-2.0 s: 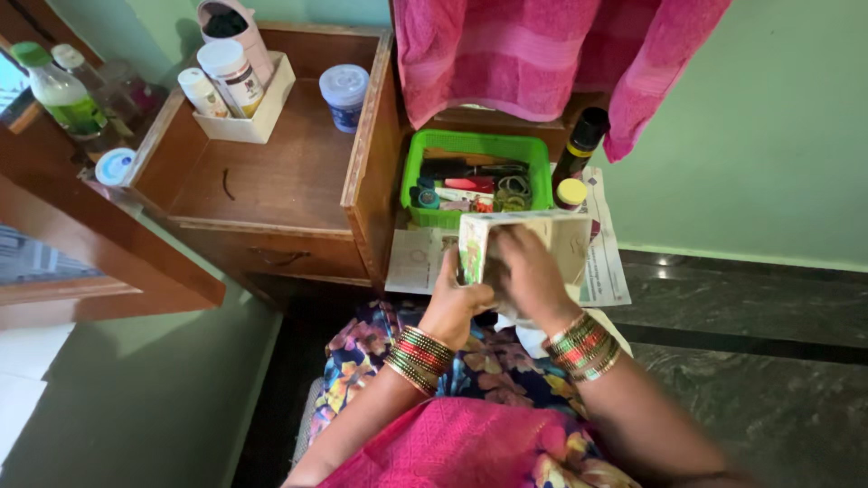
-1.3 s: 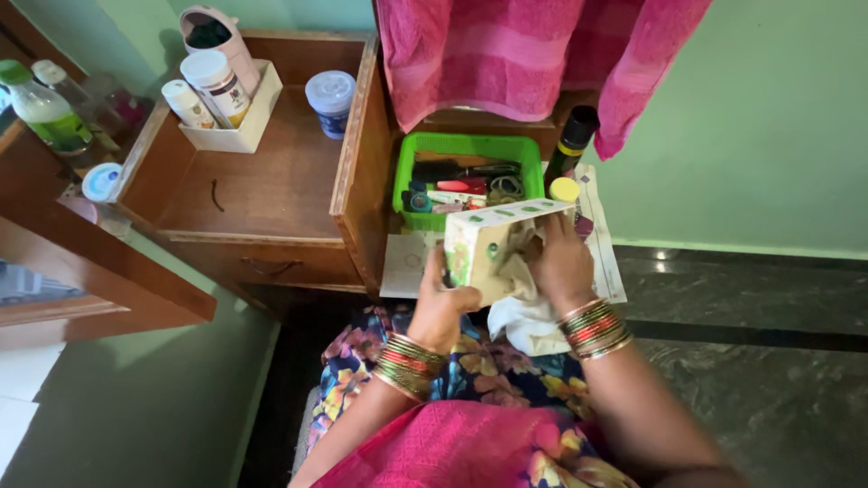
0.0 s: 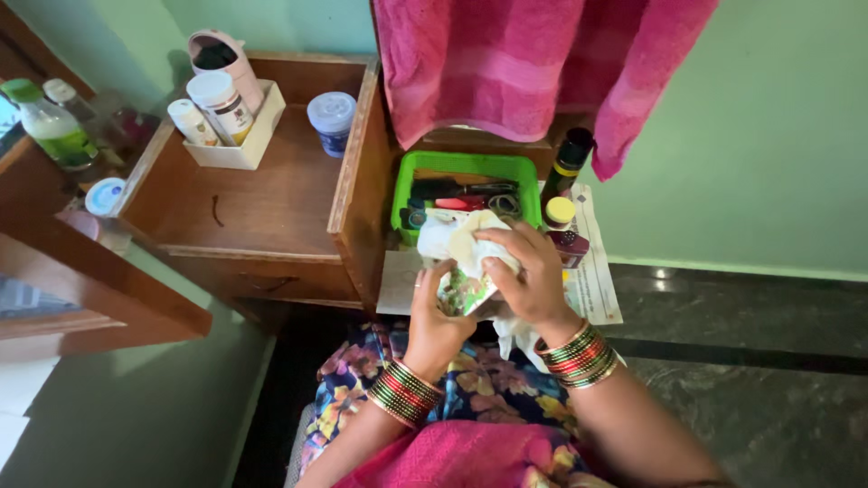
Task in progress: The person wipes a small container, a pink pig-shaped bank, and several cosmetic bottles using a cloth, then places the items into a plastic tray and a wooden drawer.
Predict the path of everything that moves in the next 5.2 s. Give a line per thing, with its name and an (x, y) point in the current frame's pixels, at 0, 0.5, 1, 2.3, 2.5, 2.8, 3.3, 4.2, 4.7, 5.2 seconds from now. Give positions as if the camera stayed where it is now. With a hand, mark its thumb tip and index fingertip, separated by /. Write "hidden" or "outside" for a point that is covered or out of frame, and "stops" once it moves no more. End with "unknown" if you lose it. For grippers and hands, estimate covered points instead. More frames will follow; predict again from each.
small cream box with green print: (467, 287) (490, 258) (471, 239) (454, 271) (437, 265) (421, 275) stops
white cloth: (486, 255) (566, 281) (552, 271) (577, 281) (517, 300) (541, 306) (542, 305) (573, 254) (492, 354) (531, 321)
lavender plastic jar: (332, 123) (332, 123) (332, 123) (332, 123) (332, 123) (332, 123) (328, 107) (431, 264) (473, 301) (507, 296)
left hand: (465, 315)/(455, 260) (447, 303)/(431, 253) (439, 283)/(445, 276) (437, 281)/(406, 273) (434, 282)/(418, 275) (369, 211)/(381, 203) (347, 126)/(285, 75) (411, 284)/(446, 227) (496, 351)/(503, 290) (515, 330)/(494, 255)
right hand: (494, 258)/(483, 239) (580, 224)/(557, 221) (588, 246)/(607, 231) (620, 233)/(626, 217) (524, 270)/(521, 254) (571, 264)/(568, 255) (578, 271)/(575, 257) (617, 237)/(622, 202) (492, 377)/(464, 348) (502, 234)/(488, 218)

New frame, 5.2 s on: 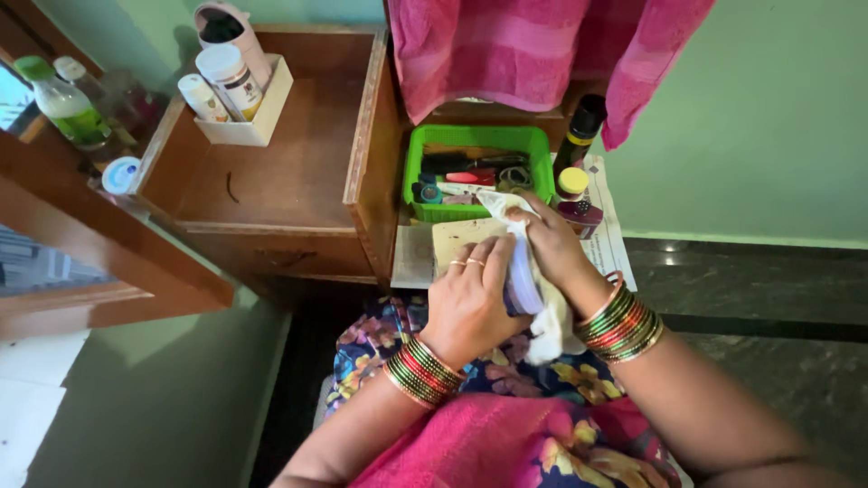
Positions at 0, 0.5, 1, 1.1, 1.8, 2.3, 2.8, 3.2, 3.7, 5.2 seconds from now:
white cloth: (545, 301) (555, 287) (531, 336) (528, 336) (535, 326) (521, 314) (546, 305) (491, 276) (543, 290) (531, 335)
lavender plastic jar: (521, 275) (490, 262) (513, 269) (513, 270) (504, 273) (498, 268) (512, 277) (506, 317) (499, 279) (498, 262)
left hand: (529, 309)/(508, 233) (453, 238)/(475, 222) (486, 254)/(486, 220) (474, 248)/(487, 221) (486, 258)/(492, 224) (487, 252)/(483, 221) (523, 311)/(506, 234) (525, 334)/(500, 260) (532, 317)/(493, 235) (516, 294)/(486, 233)
right hand: (514, 214)/(500, 199) (594, 225)/(584, 207) (534, 254)/(504, 253) (539, 259)/(505, 261) (546, 243)/(516, 234) (541, 240)/(533, 213) (576, 229)/(548, 215) (484, 280)/(467, 248) (549, 282)/(557, 261) (510, 349)/(528, 296)

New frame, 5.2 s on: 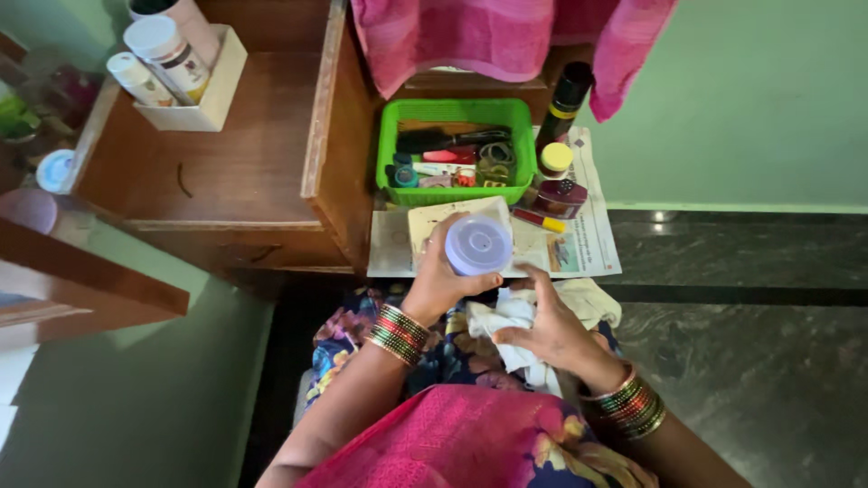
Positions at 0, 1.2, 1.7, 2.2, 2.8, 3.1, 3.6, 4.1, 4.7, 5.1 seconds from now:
white cloth: (513, 332) (557, 302) (557, 302) (500, 308) (473, 284) (476, 290) (492, 318) (547, 315) (501, 317) (488, 307)
lavender plastic jar: (477, 249) (556, 247) (561, 240) (551, 241) stops
white rectangular tray: (201, 95) (201, 95) (201, 95) (201, 95) (209, 98) (226, 124) (212, 98) (464, 240) (465, 255) (477, 254)
white-lidded jar with yellow base: (170, 58) (170, 58) (170, 58) (170, 58) (178, 70) (186, 102) (147, 56) (434, 207) (449, 229) (448, 220)
small white bottle: (140, 81) (140, 81) (140, 81) (140, 81) (147, 93) (146, 118) (75, 67) (387, 199) (417, 218) (407, 206)
pink pig-shaped bank: (182, 19) (182, 19) (182, 19) (182, 19) (175, 24) (191, 49) (208, 20) (481, 171) (485, 209) (476, 204)
left hand: (498, 281)/(466, 216) (562, 288)/(541, 227) (541, 266)/(539, 227) (262, 135)/(257, 102) (225, 131)/(182, 103) (232, 147)/(202, 153) (203, 137)/(154, 151) (432, 263)/(396, 264) (442, 275)/(420, 265) (468, 243)/(425, 199)
right hand: (495, 336)/(513, 280) (552, 270)/(568, 244) (542, 258)/(574, 243) (558, 258)/(587, 239) (556, 252)/(562, 243) (555, 251)/(555, 246) (572, 253)/(572, 249) (638, 243)/(638, 244) (547, 267)/(543, 264) (550, 254)/(546, 255)

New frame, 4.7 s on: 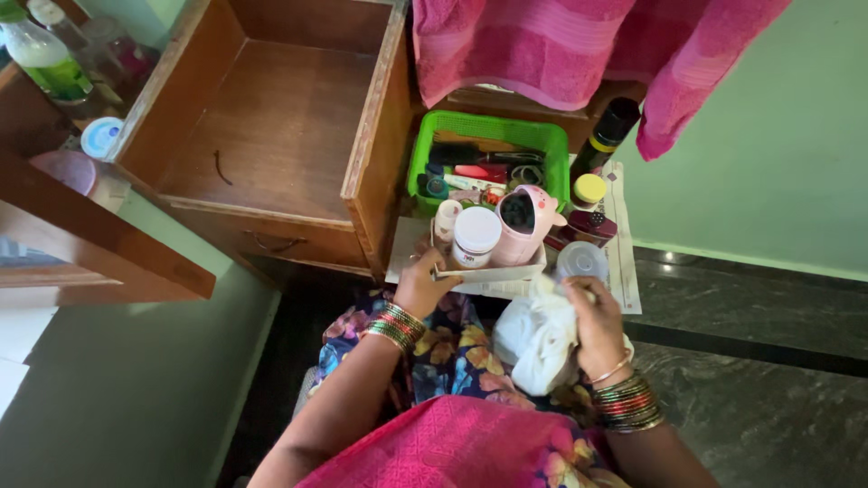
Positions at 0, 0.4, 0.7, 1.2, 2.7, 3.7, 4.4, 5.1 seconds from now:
white cloth: (537, 336) (529, 326) (547, 319) (460, 311) (473, 377) (495, 368) (498, 335) (493, 370)
white rectangular tray: (488, 266) (417, 268) stops
white-lidded jar with yellow base: (475, 237) (477, 229) (475, 221) hidden (470, 256) (487, 269) (479, 256) (489, 288)
pink pig-shaped bank: (522, 224) (505, 224) stops
left hand: (460, 281)/(439, 269) (492, 253)/(456, 205) (497, 244)/(455, 191) (497, 288)/(489, 243) (461, 229)/(452, 178) (479, 237)/(483, 214) (452, 241)/(421, 217) (513, 298)/(476, 217)
right hand: (570, 288)/(565, 285) (575, 276)/(571, 277) (614, 261)/(606, 260) (466, 251)/(456, 223) (508, 265)/(463, 267) (522, 247)/(496, 234) (555, 247)/(544, 222) (501, 262)/(500, 225)

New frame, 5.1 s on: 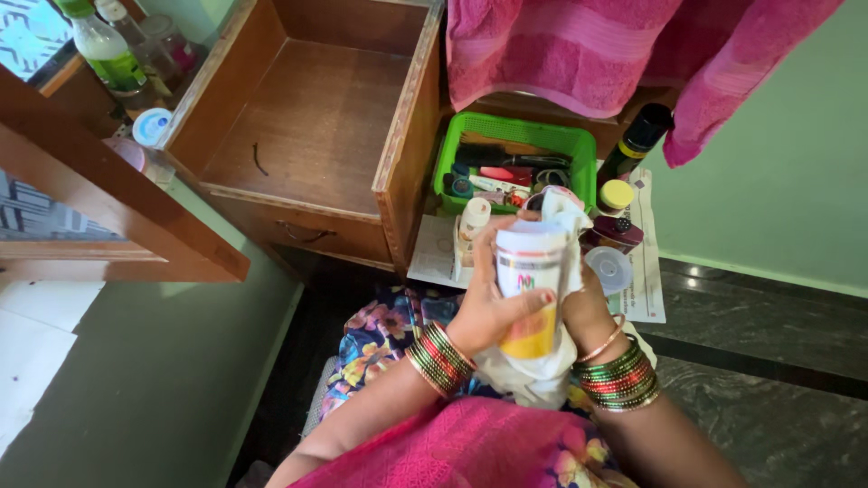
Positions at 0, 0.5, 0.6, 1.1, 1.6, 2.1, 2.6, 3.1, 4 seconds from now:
white cloth: (545, 355) (548, 348) (557, 339) (570, 330) (575, 333) (531, 316) (526, 309) (540, 315) (512, 344)
white-lidded jar with yellow base: (529, 287) (319, 144) (304, 139) (316, 149) stops
small white bottle: (473, 222) (473, 222) (473, 222) (473, 222) (490, 217) (499, 224) (513, 234) (522, 253) (345, 170)
left hand: (548, 301)/(514, 221) (364, 176)/(267, 107) (339, 165)/(247, 105) (382, 196)/(336, 163) (498, 235)/(477, 206) (523, 298)/(521, 251) (527, 251)/(516, 218) (520, 251)/(519, 223) (362, 173)/(336, 138)
right hand: (535, 267)/(535, 231) (545, 294)/(531, 275) (569, 284)/(560, 269) (609, 260)/(605, 250) (627, 259)/(616, 247) (535, 243)/(527, 225) (520, 256)/(522, 223) (516, 268)/(517, 241) (515, 287)/(505, 265)

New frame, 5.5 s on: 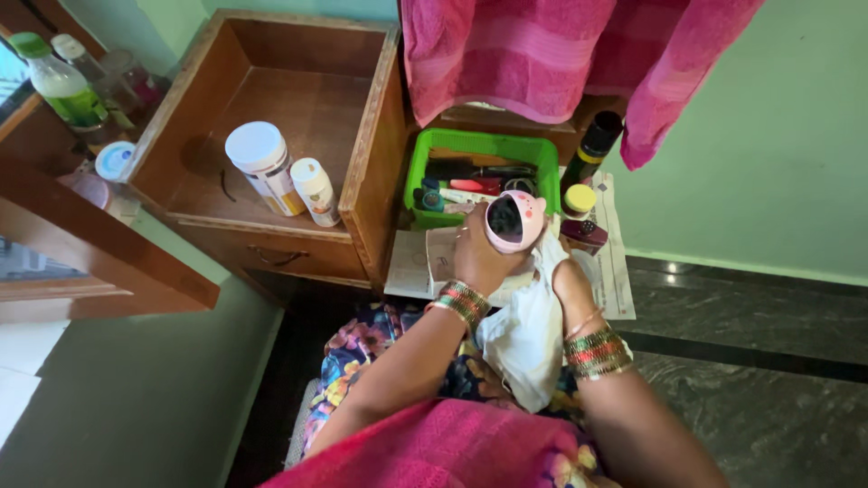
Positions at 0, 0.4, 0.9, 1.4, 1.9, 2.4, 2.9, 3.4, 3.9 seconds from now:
white cloth: (526, 332) (582, 298) (565, 340) (553, 351) (494, 350) (532, 389) (537, 346) (528, 379) (527, 385)
pink pig-shaped bank: (513, 225) (516, 253) (530, 304) (528, 284) (476, 253) (512, 285) (508, 264) (525, 281) (531, 295)
left hand: (529, 252)/(485, 206) (530, 277)/(482, 224) (535, 327)/(491, 259) (554, 326)/(494, 248) (496, 271)/(444, 228) (476, 254)/(487, 215) (533, 314)/(483, 213) (472, 252)/(488, 222) (532, 359)/(497, 235)
right hand: (545, 236)/(531, 242) (618, 215)/(611, 201) (529, 233)/(514, 240) (521, 255)/(499, 248) (490, 304)/(521, 256) (532, 278)/(499, 261) (552, 254)/(579, 195) (570, 265)/(552, 236) (573, 274)/(571, 228)

